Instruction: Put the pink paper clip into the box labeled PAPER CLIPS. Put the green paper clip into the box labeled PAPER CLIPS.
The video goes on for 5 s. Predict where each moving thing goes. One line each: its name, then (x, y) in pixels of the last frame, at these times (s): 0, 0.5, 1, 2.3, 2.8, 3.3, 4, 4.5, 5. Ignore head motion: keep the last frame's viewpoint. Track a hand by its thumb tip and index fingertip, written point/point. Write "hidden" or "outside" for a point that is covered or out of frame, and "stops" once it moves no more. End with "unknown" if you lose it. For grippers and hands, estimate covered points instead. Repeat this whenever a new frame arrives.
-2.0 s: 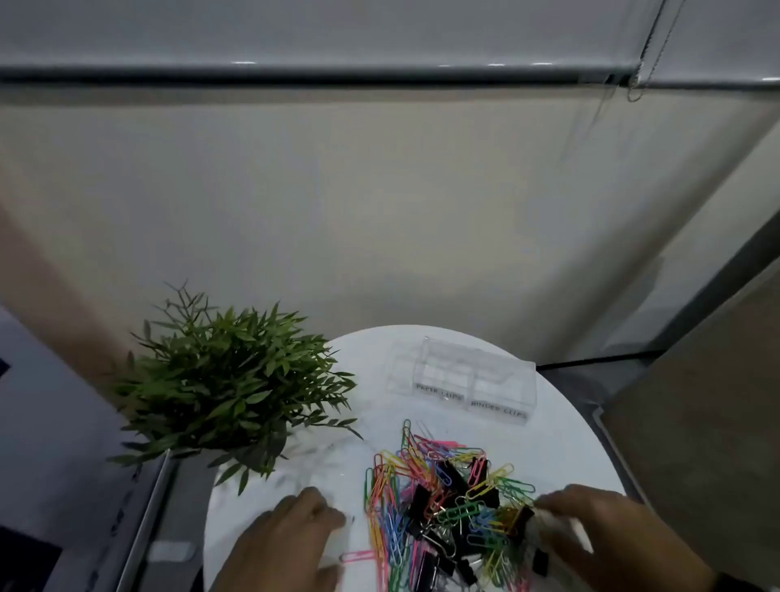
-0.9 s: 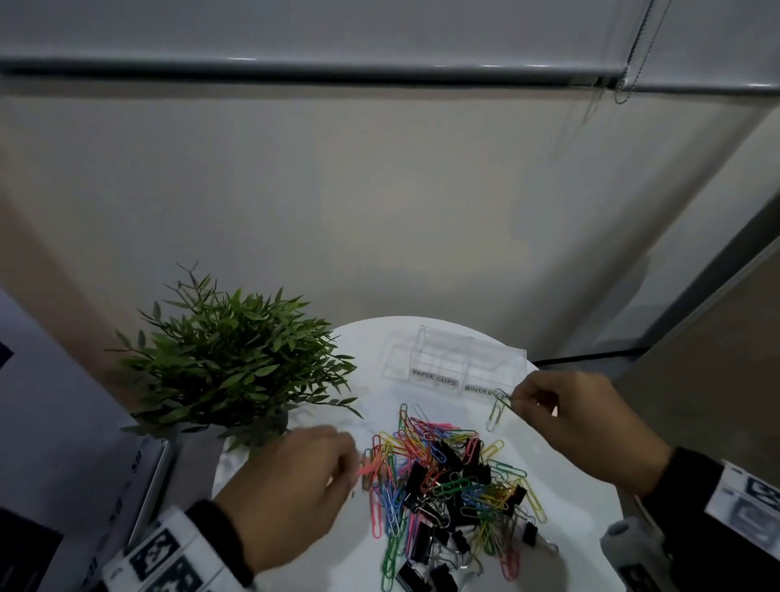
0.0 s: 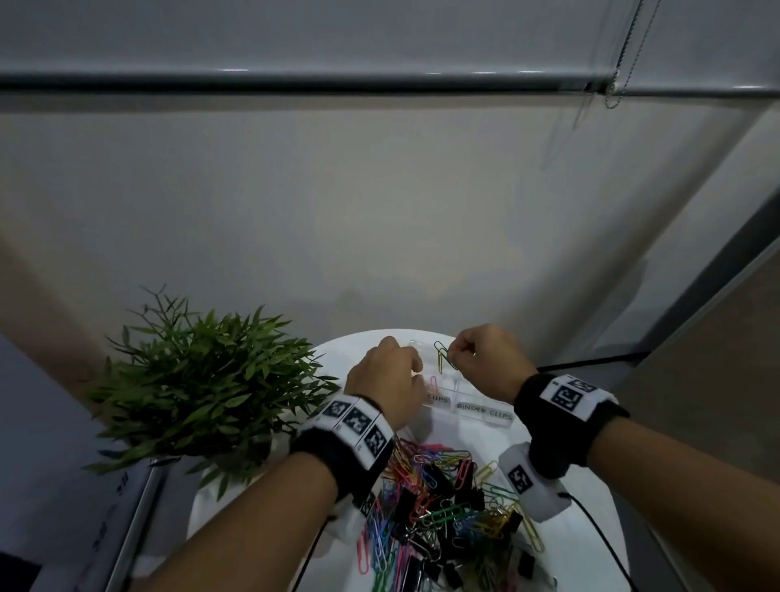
pink paper clip: (433, 388) (432, 397) (432, 406) stops
linked green and yellow paper clips: (441, 355) (436, 385) stops
pink paper clip: (362, 553) (362, 553) (362, 553) (328, 546) (300, 564) (289, 563) hidden hidden hidden
green paper clip: (353, 495) (353, 495) (353, 495) (353, 495) (353, 495) (353, 495) (353, 495) (336, 489) (344, 477)
left hand: (420, 370)/(421, 366) (376, 528)/(381, 522) outside/(372, 584) (328, 590)/(342, 564) (293, 568)/(317, 543) (276, 569)/(300, 569) (343, 479)/(338, 490) (330, 461)/(319, 472) (332, 471)/(322, 481)
right hand: (455, 353)/(450, 362) (454, 367)/(453, 377) (496, 520)/(487, 514) outside outside outside outside outside outside

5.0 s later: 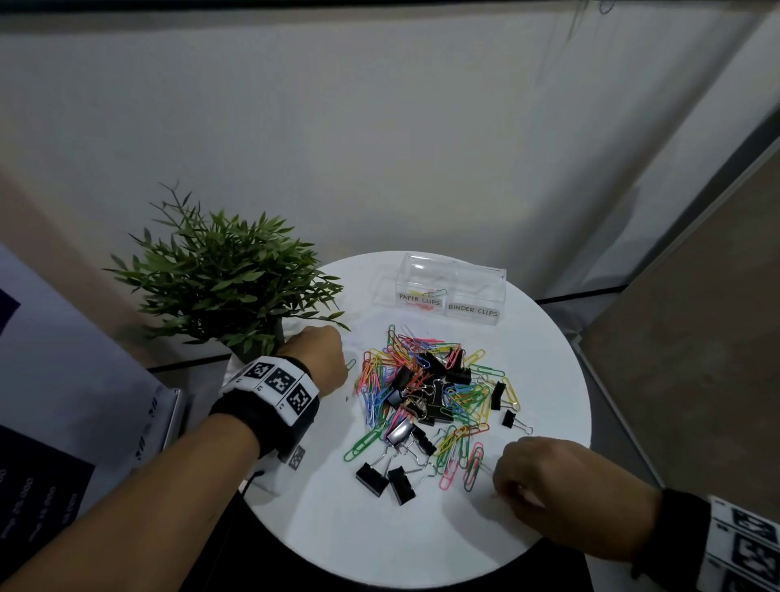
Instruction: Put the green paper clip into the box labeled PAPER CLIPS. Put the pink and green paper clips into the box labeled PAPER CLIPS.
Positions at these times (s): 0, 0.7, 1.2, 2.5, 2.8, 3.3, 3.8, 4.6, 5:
green paper clip: (350, 365) (434, 290) hidden hidden hidden hidden hidden hidden hidden
pink paper clip: hidden (456, 285) (423, 267) hidden hidden hidden hidden hidden hidden
green paper clip: (360, 448) (360, 448) (360, 448) (351, 446) (343, 453) (329, 460) (305, 459) hidden hidden
dark pink paper clip: (473, 468) (473, 468) (473, 468) hidden hidden (494, 479) (495, 467) stops
black binder clip: (372, 478) (372, 478) (372, 478) (352, 496) stops
left hand: (338, 361)/(331, 368) (417, 277)/(421, 276) (377, 350)/(389, 347) (331, 512)/(346, 500) (331, 492)/(345, 483) (319, 453)/(322, 460) (287, 454)/(288, 473) (305, 445)/(314, 454) (329, 423)/(326, 432)
right hand: (504, 492)/(514, 502) (462, 292)/(459, 294) (428, 271)/(423, 266) (494, 493)/(461, 473) (501, 495)/(476, 487) (510, 464)/(502, 476) (513, 493)/(515, 492) (517, 489)/(525, 502) (514, 446)/(497, 450)

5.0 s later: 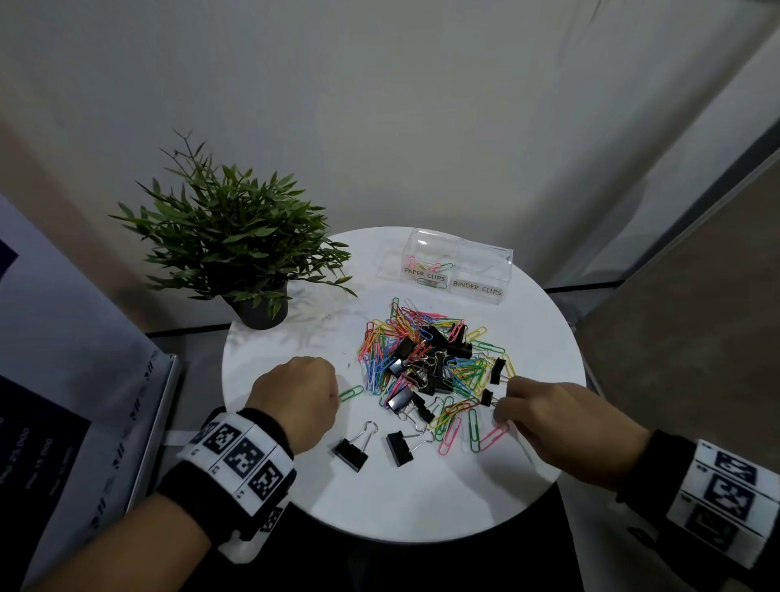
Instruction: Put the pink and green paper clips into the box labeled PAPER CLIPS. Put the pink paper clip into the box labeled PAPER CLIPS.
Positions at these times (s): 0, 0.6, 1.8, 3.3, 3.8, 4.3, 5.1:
green paper clip: (350, 393) (344, 393) (445, 253) hidden hidden hidden hidden
dark pink paper clip: (492, 437) (494, 446) (461, 247) hidden hidden hidden hidden
green paper clip: (473, 430) (473, 430) (473, 430) (476, 437) (485, 454) (480, 455) (474, 425)
pink paper clip: (450, 435) (450, 435) (450, 435) (446, 445) (418, 484) (421, 479) (418, 475)
left hand: (331, 386)/(327, 394) (322, 391)/(322, 399) (427, 251)/(436, 245) (401, 504)/(413, 490) (401, 491)/(391, 486) (396, 491)/(388, 492) (408, 453)/(406, 457)
right hand: (512, 415)/(495, 419) (531, 457)/(539, 458) (469, 253)/(464, 250) (499, 459)/(485, 463) (496, 452)/(490, 454) (492, 440)/(505, 451) (499, 432)/(490, 448)

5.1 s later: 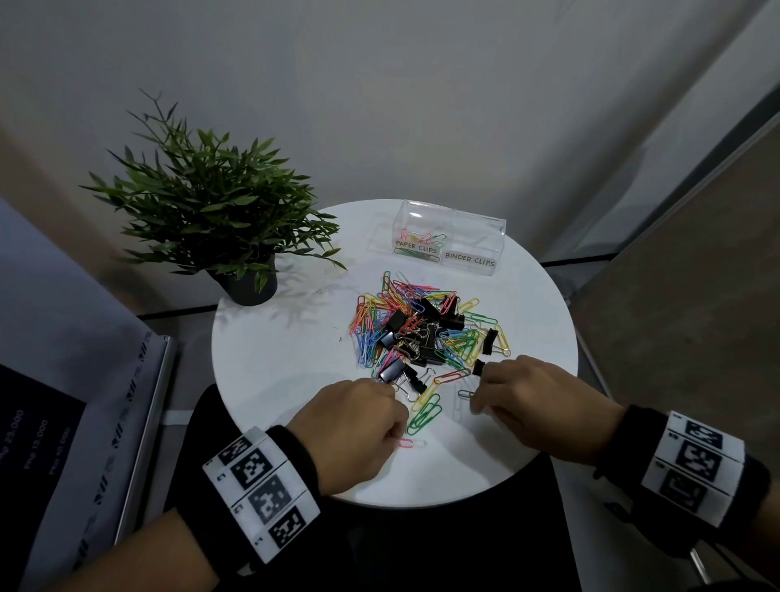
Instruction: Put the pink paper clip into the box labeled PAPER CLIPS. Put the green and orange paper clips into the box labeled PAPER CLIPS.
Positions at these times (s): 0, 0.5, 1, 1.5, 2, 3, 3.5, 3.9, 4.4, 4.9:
green paper clip: (466, 394) (463, 386) (464, 396) (456, 400) (454, 392) (420, 224) hidden hidden hidden hidden
pink paper clip: (409, 443) (398, 446) (399, 438) (401, 440) (420, 317) hidden hidden hidden hidden hidden
orange paper clip: hidden hidden hidden hidden hidden hidden hidden (344, 318) (344, 318) (325, 327)
left hand: (400, 423)/(398, 427) (395, 405)/(407, 405) (379, 468)/(374, 466) (390, 422)/(384, 426) (414, 316)/(412, 321) (390, 261)/(403, 264) (370, 345)/(386, 319) (357, 376)/(381, 351) (340, 375)/(360, 367) (317, 337)/(329, 337)
right hand: (490, 401)/(482, 416) (472, 405)/(489, 415) (470, 436)/(484, 428) (472, 431)/(490, 433) (479, 395)/(473, 404) (441, 222)/(422, 223) (448, 296)/(440, 286) (460, 383)/(438, 339) (473, 374)/(464, 360) (446, 417)/(443, 425)

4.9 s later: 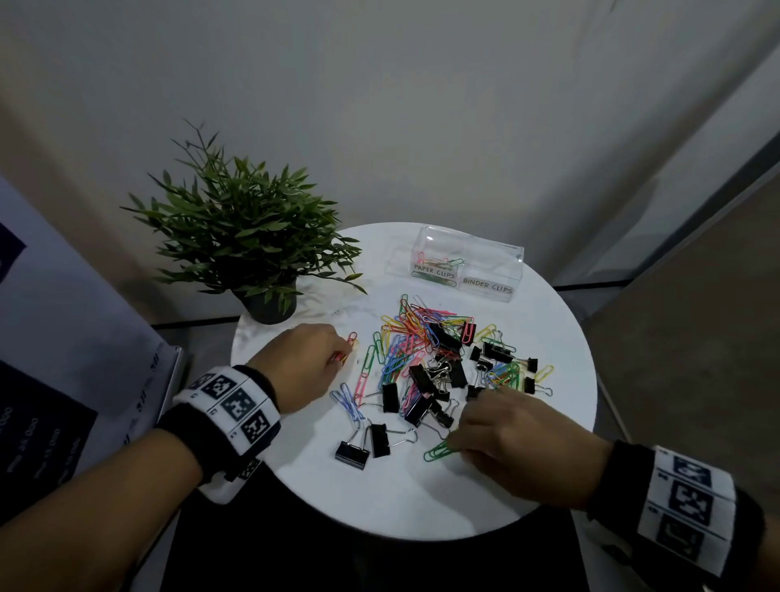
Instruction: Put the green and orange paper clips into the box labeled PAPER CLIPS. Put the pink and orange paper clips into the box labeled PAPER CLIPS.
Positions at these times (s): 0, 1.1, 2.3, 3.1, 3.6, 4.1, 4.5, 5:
pair of green paper clips: (439, 452) (443, 455) (462, 294) (453, 242) hidden hidden hidden hidden
red-orange paper clip: (351, 341) (351, 341) (351, 341) (351, 341) (351, 341) (340, 350) (314, 360) (305, 385)
left hand: (337, 359)/(348, 359) (325, 353)/(344, 362) (423, 239)/(439, 239) (408, 294)/(438, 279) (324, 346)/(338, 337) (345, 349)/(336, 353) (315, 362)/(323, 362) (305, 359)/(325, 368)
right hand: (466, 448)/(462, 456) (463, 454)/(468, 459) (481, 302)/(469, 310) (469, 242)/(452, 243) (459, 260)/(440, 256) (392, 379)/(382, 384) (365, 376)/(361, 383) (368, 380)/(358, 384)

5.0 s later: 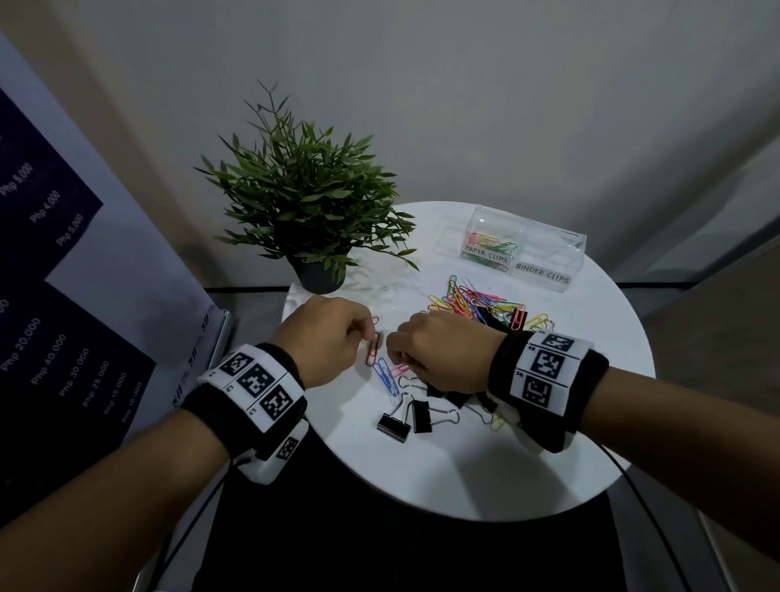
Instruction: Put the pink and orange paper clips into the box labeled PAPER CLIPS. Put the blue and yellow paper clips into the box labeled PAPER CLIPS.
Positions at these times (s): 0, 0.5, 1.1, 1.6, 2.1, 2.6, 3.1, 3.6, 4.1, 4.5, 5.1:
red-orange paper clip: (372, 349) (379, 338) (401, 320) (406, 306) (512, 210) hidden hidden hidden hidden hidden hidden
pink paper clip: (400, 370) (398, 363) (411, 359) (469, 285) (517, 224) hidden hidden hidden hidden hidden hidden
yellow paper clip: (504, 416) (504, 416) (504, 416) (504, 416) (504, 416) (504, 416) (504, 416) (509, 448) (513, 452) (523, 426) hidden
red paper clip: (536, 402) (536, 402) (536, 402) (536, 402) (536, 402) (536, 402) (533, 414) (531, 428) (528, 429) (525, 430) (520, 432)
left hand: (352, 330)/(372, 340) (369, 337)/(368, 344) (383, 322)/(393, 324) (391, 311)/(399, 312) (490, 215)/(497, 225) (489, 233)/(499, 227) (468, 389)/(485, 383) (467, 473)/(487, 451) (467, 506)/(472, 501) (512, 466)/(529, 445) (387, 358)/(403, 358)
right hand: (413, 357)/(402, 359) (416, 359)/(399, 352) (416, 341)/(433, 344) (403, 336)/(416, 330) (518, 219)/(528, 236) (522, 230)/(521, 240) (541, 415)/(530, 419) (562, 445)/(542, 439) (546, 445)/(541, 462) (537, 432)/(546, 447) (532, 447)/(529, 447)

